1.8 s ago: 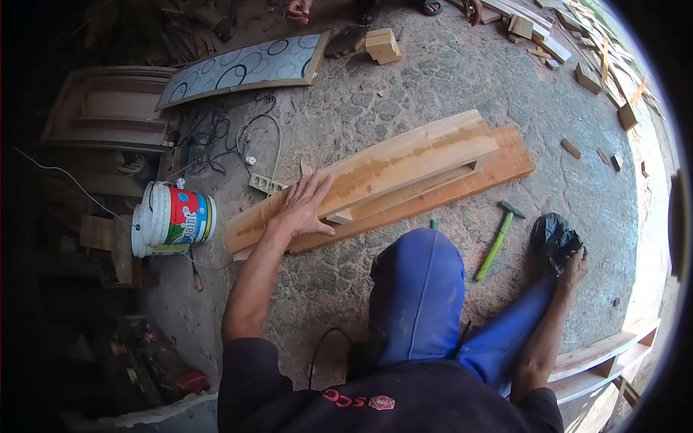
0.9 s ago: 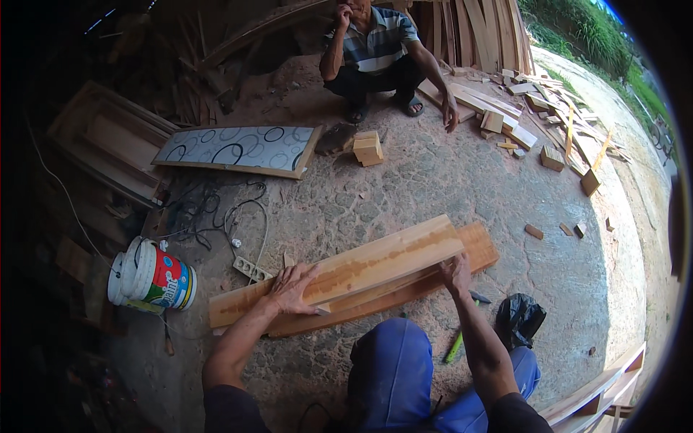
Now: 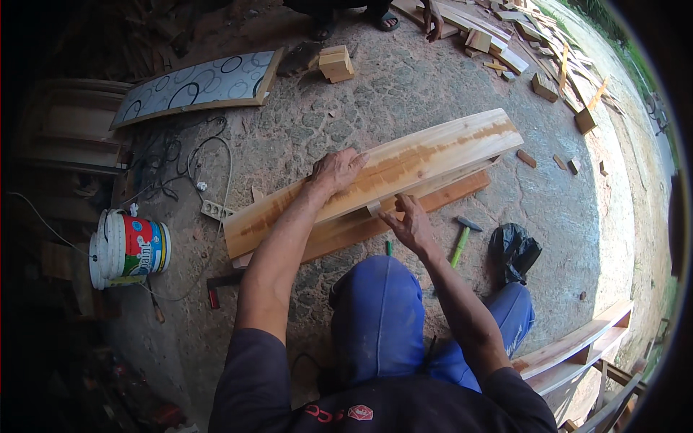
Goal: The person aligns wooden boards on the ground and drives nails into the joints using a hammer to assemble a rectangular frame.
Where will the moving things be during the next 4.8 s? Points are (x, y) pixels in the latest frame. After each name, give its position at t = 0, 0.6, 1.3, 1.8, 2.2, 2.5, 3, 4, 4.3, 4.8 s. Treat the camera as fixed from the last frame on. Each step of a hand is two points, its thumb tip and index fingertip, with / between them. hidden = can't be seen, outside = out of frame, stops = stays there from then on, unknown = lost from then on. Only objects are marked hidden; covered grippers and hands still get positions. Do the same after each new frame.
left hand: (367, 159)/(351, 165) (367, 162)/(349, 165) (364, 158)/(355, 165) (364, 157)/(353, 166) (361, 158)/(346, 172) (359, 156)/(344, 171) (359, 157)/(345, 171) (421, 208)/(426, 208) (362, 176)/(365, 177) (352, 174)/(351, 179)
right hand: (386, 213)/(395, 195) (366, 214)/(382, 214) (367, 213)/(379, 216) (419, 179)/(410, 185) (415, 176)/(411, 187) (414, 175)/(410, 187) (413, 176)/(408, 187) (418, 215)/(434, 180) (440, 226)/(450, 206) (457, 247)/(469, 236)

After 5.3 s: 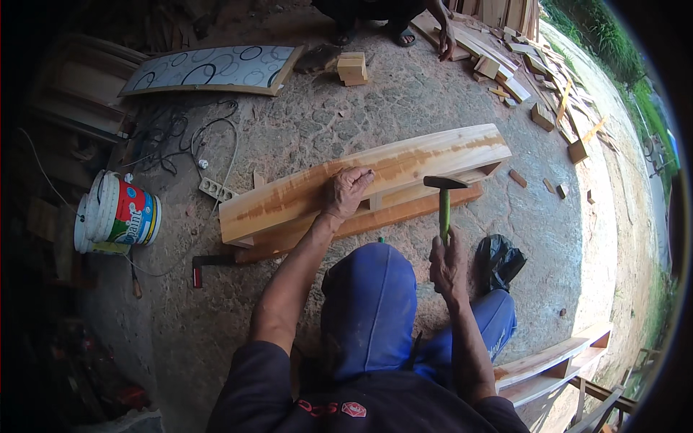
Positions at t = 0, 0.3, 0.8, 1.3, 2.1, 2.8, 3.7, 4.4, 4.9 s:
green-handled hammer: (445, 211) (422, 194) (408, 187) (403, 187) (396, 186) (393, 187) (399, 180) (395, 177) (404, 194)
left hand: (372, 176)/(371, 176) (374, 180)/(370, 178) (373, 180)/(369, 181) (372, 180)/(369, 179) (373, 182)/(370, 178) (375, 186)/(373, 181) (367, 157)/(356, 156) (377, 159)/(360, 160) (378, 159)/(361, 161)
right hand: (435, 242)/(442, 226) (421, 233)/(432, 203) (416, 233)/(422, 195) (414, 231)/(417, 193) (414, 229)/(412, 191) (419, 228)/(418, 189) (418, 230)/(422, 190) (425, 215)/(422, 176) (418, 243)/(418, 207)

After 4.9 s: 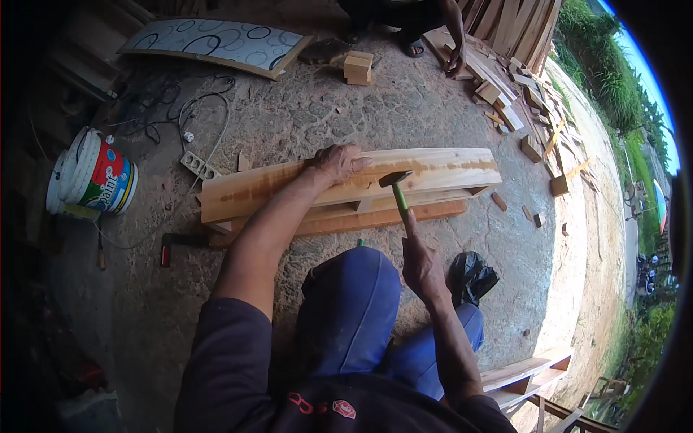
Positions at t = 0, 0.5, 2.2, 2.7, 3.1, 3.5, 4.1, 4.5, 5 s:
green-handled hammer: (402, 201) (401, 220) (475, 194) (405, 206) (386, 224) (382, 229) (395, 227) (385, 225) (386, 237)
right hand: (402, 250)/(408, 215) (393, 260)/(413, 230) (430, 232)/(448, 192) (407, 253)/(418, 217) (388, 261)/(396, 233) (382, 257)/(387, 237) (390, 252)/(397, 233) (385, 249)/(394, 227) (412, 246)/(408, 231)

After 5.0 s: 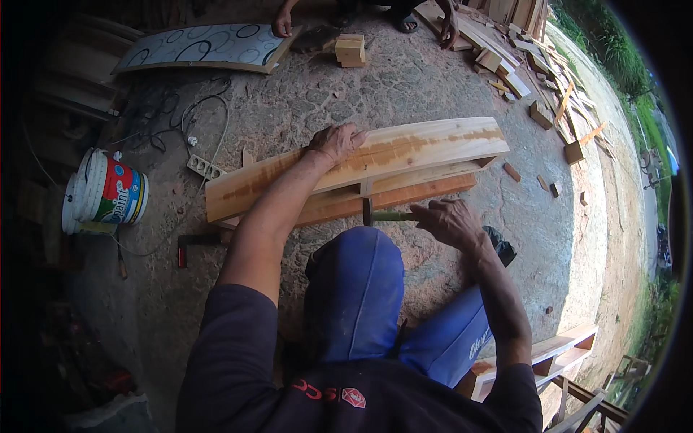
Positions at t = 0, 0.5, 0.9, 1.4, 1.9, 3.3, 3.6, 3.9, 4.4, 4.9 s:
green-handled hammer: (393, 216) (392, 206) (391, 202) (399, 185) (388, 181) (392, 183) (664, 220) (380, 174) (415, 174) (428, 240)
left hand: (369, 135)/(353, 139) (367, 135)/(352, 138) (368, 136)/(354, 137) (367, 135)/(352, 138) (370, 135)/(355, 138) (371, 135)/(358, 134) (373, 136)/(364, 135) (366, 138)/(356, 137) (369, 137)/(356, 141) (320, 158)/(297, 172)
right hand: (421, 224)/(416, 209) (422, 213)/(414, 200) (420, 208)/(413, 192) (414, 231)/(419, 195) (408, 229)/(404, 192) (409, 221)/(413, 185) (537, 193)/(549, 166) (408, 225)/(402, 188) (412, 229)/(422, 194) (418, 273)/(431, 252)

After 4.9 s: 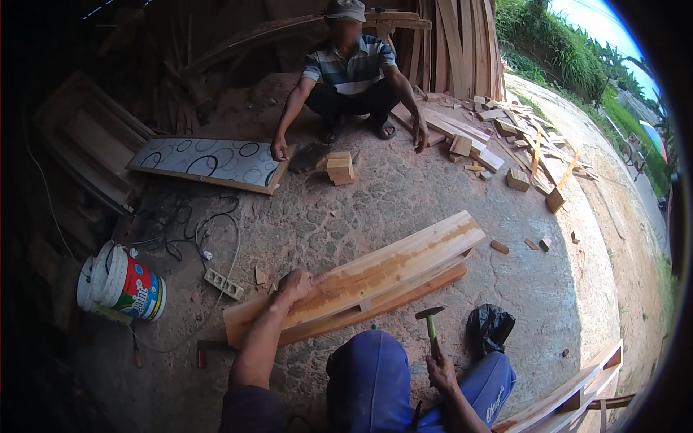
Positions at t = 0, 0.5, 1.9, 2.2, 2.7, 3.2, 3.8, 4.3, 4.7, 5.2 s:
long pale wooden frame: (357, 284) (331, 297) (295, 299) (299, 294) (314, 290) (361, 267) (361, 259) (359, 263) (365, 277) (368, 274)
green-handled hammer: (432, 330) (429, 334) (430, 331) (434, 322) (434, 316) (484, 289) (502, 278) (505, 255) (504, 237) (505, 242)
left hand: (327, 275)/(308, 287) (284, 306)/(275, 316) (266, 286)/(275, 289) (269, 278)/(280, 281) (283, 266)/(295, 266) (353, 260)/(357, 257) (306, 256)/(316, 262) (304, 267)/(311, 265) (313, 292)/(322, 288) (338, 296)/(349, 303)
right hand: (427, 360)/(437, 340) (426, 359)/(435, 340) (426, 356)/(434, 338) (430, 346)/(436, 331) (433, 337)/(438, 324) (468, 310)/(470, 303) (483, 285)/(488, 288) (490, 263)/(492, 267) (492, 243)/(492, 245) (490, 254)/(488, 260)

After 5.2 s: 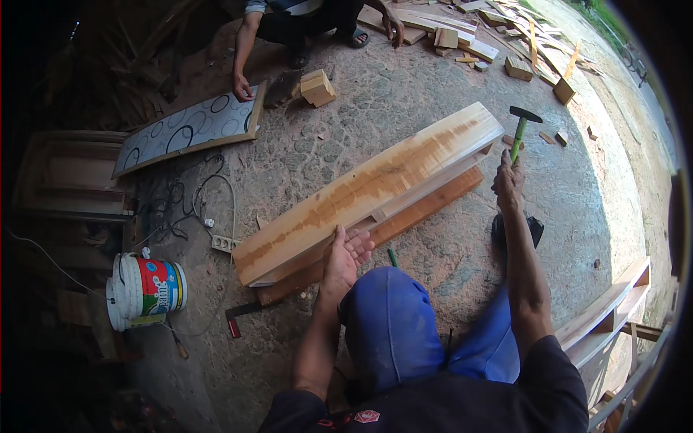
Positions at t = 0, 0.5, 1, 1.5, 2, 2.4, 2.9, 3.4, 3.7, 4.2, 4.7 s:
long pale wooden frame: (369, 195) (375, 195) (374, 199) (376, 192) (389, 188) (375, 192) stops
green-handled hammer: (519, 136) (445, 231) (421, 220) (419, 230) (465, 261) (465, 261) (465, 261) (456, 247) (462, 254) (441, 208) (406, 193)
small metal nail: hidden hidden hidden hidden hidden hidden (450, 231) (371, 181) (380, 188) stops
left hand: (341, 227)/(356, 232) (367, 225)/(353, 178) (369, 223)/(355, 180) (365, 221)/(351, 178) (382, 215)/(366, 175) (398, 217)/(392, 189) (443, 243)/(447, 233) (374, 188)/(375, 186) (380, 191)/(380, 188) stops
right hand: (504, 151)/(503, 158) (442, 256)/(440, 251) (422, 254)/(425, 232) (427, 258)/(427, 239) (533, 244)/(533, 242) (524, 238)/(526, 236) (460, 233)/(457, 227) (452, 263)/(457, 246) (462, 259)/(470, 251) (446, 248)/(452, 221) (434, 240)/(426, 203)

